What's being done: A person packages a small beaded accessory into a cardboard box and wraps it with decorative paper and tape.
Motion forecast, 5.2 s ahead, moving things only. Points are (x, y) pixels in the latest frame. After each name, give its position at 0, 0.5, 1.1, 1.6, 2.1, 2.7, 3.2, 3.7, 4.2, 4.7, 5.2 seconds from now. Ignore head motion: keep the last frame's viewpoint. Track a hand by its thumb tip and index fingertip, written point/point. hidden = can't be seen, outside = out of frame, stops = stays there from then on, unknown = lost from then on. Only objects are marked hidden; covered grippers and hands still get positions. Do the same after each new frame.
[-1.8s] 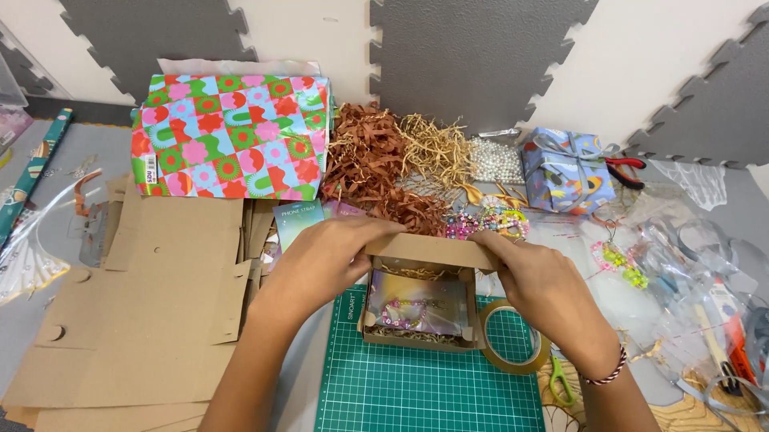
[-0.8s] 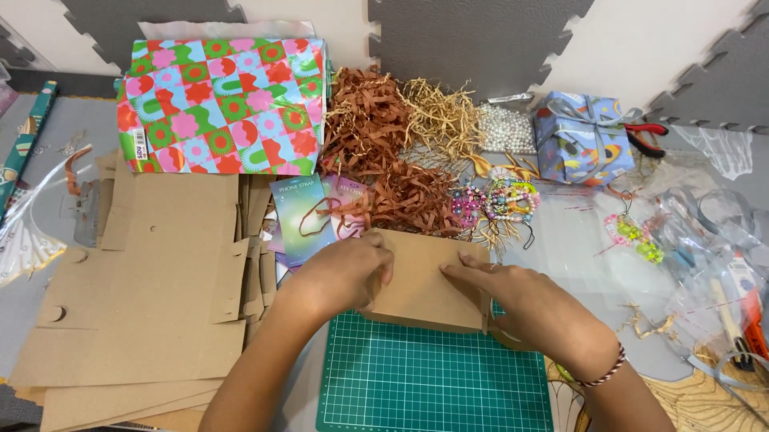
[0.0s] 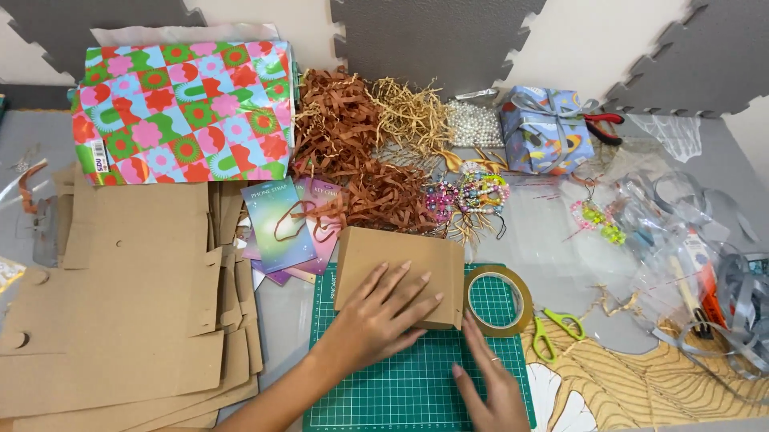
small brown cardboard box: (399, 278) (398, 278) (397, 277) (392, 278) (395, 283) (398, 314) (397, 318) (398, 326) (398, 323) (400, 320) (393, 315)
red, green and pink floral wrapping paper: (185, 113) (185, 113) (185, 113) (185, 113) (185, 113) (185, 113) (185, 113) (185, 113) (185, 113) (186, 116) (184, 96)
left hand: (426, 328)/(439, 296) (429, 324)/(448, 305) (431, 328)/(447, 301) (428, 322)/(443, 306) (344, 280)/(337, 238) (330, 309)/(325, 276) (395, 319)/(392, 271) (339, 311)/(335, 261) (338, 301)/(337, 265) (245, 189)/(251, 141) (158, 92)/(185, 73)
right hand: (453, 365)/(465, 316) (443, 370)/(447, 329) (422, 366)/(452, 317) (454, 366)/(486, 336) (438, 301)/(454, 269) (450, 329)/(483, 284) (398, 322)/(405, 268) (457, 305)/(450, 256) (443, 308)/(451, 257) (444, 311)/(451, 265) (437, 305)/(455, 262)

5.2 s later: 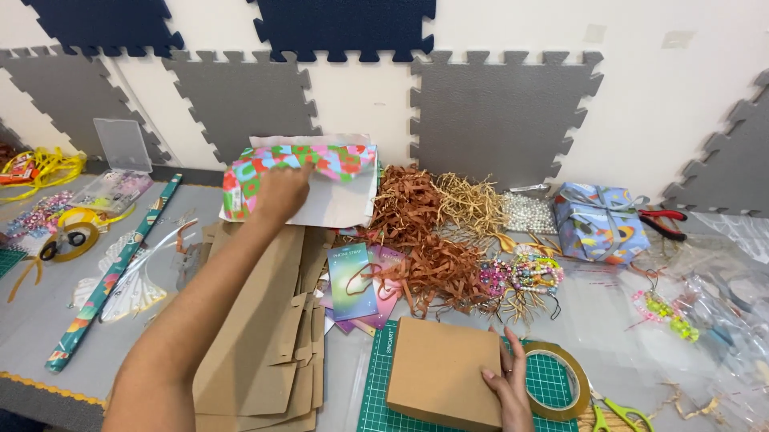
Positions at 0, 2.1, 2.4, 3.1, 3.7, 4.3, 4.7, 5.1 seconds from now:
small brown cardboard box: (446, 372) hidden (636, 431) (428, 385) (420, 351) (424, 355) (421, 346) (421, 346)
red, green and pink floral wrapping paper: (300, 180) (401, 337) (418, 372) (413, 325) (412, 356) (415, 346) (432, 334) (430, 331)
left hand: (289, 176)/(308, 165) (423, 164)/(422, 161) (461, 237)/(464, 232) (420, 384)/(426, 346) outside (426, 422)/(429, 424) (442, 321)/(441, 323) (410, 343)/(423, 336)

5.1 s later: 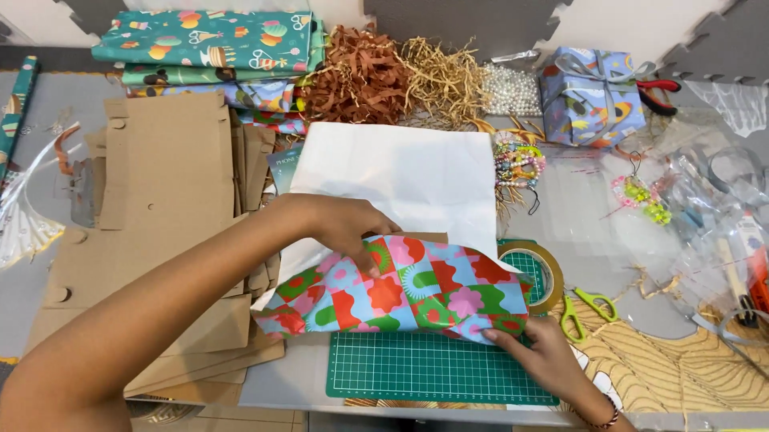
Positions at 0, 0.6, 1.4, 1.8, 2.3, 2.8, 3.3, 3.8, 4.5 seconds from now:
red, green and pink floral wrapping paper: (399, 252) (401, 273) (402, 289) (405, 288) (398, 288) (401, 288) (402, 289) (395, 291) (403, 282)
left hand: (377, 275)/(391, 260) (383, 280)/(379, 275) (295, 366)/(296, 380) (299, 379)/(306, 383) (287, 371)/(291, 391) (354, 380)/(334, 353) (391, 279)/(393, 268) (394, 286)/(388, 275) (395, 188)/(380, 162)
right hand: (488, 335)/(499, 347) (488, 345)/(497, 339) (512, 332)/(531, 352) (511, 328)/(550, 352) (527, 326)/(556, 361) (519, 331)/(552, 363) (562, 329)/(583, 305) (406, 356)/(406, 295) (388, 350)/(397, 288)

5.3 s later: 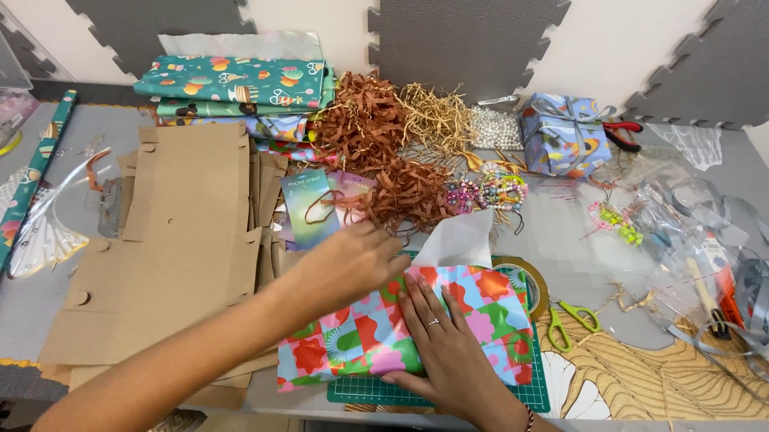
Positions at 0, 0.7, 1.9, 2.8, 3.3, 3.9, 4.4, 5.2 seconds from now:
small brown cardboard box: (390, 278) (390, 278) (390, 278) (390, 278) (390, 278) (390, 278) (406, 322) (399, 326)
red, green and pink floral wrapping paper: (406, 318) (413, 306) (422, 317) (408, 295) (397, 296) (387, 290) (391, 296) (396, 303)
left hand: (382, 262)/(389, 265) (386, 341)/(388, 258) (317, 275)/(359, 263) (317, 238)/(310, 231) (314, 255)/(309, 247) (351, 248)/(311, 212) (396, 354)/(412, 277) (372, 271)/(391, 243)
right hand: (378, 376)/(398, 292) (472, 239)/(474, 186) (505, 264)/(497, 257) (402, 384)/(387, 320) (391, 386)/(368, 315) (416, 300)/(424, 294) unknown

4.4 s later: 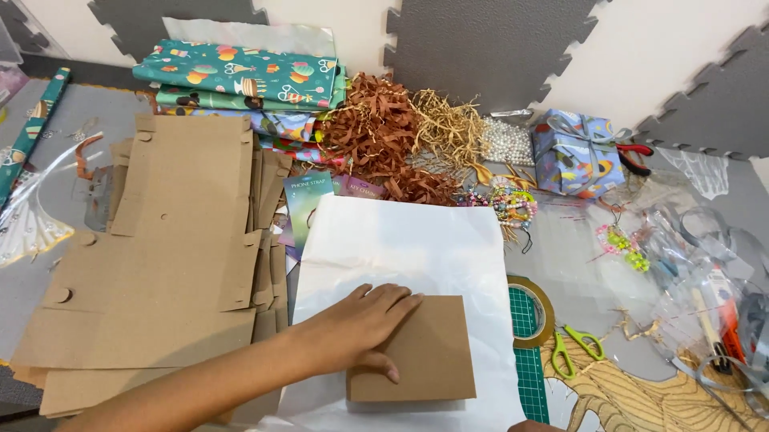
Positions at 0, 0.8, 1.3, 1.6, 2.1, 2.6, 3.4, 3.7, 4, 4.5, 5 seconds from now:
small brown cardboard box: (412, 349) (406, 355) (415, 367) (426, 361) (426, 361) (426, 361) (426, 361) (426, 361) (425, 350) (405, 395) (410, 395)
red, green and pink floral wrapping paper: (401, 323) (404, 328) (399, 331) (396, 334) (410, 335) (418, 326) (426, 335) (431, 347) (443, 342) (438, 348) (431, 340)
left hand: (400, 383)/(421, 300) (378, 290)/(398, 260) (367, 292)/(387, 260) (319, 229)/(317, 224) (311, 254)/(305, 229) (310, 240)/(305, 238) (338, 274)/(344, 249) (329, 282)/(327, 285) (331, 294)/(313, 301) (327, 394)/(314, 371) (404, 409)/(422, 326)

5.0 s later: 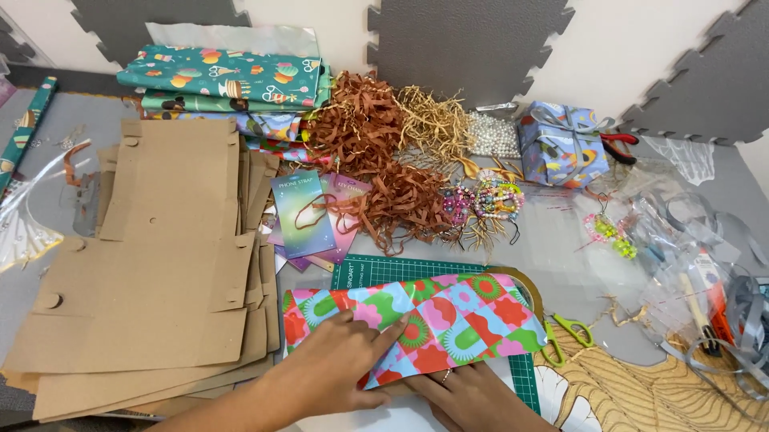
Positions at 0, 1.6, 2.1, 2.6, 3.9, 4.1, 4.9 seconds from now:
red, green and pink floral wrapping paper: (415, 332) (410, 332) (405, 336) (408, 335) (397, 333) (396, 330) (387, 329)
roll of brown tape: (512, 295) (512, 295) (512, 295) (512, 295) (512, 295) (512, 295) (509, 270)
left hand: (391, 402)/(407, 319) (400, 389)/(426, 358) (399, 389)/(426, 359) (400, 386)/(426, 360) (348, 316)/(344, 327) (351, 313)/(336, 308) (318, 399)/(326, 328)

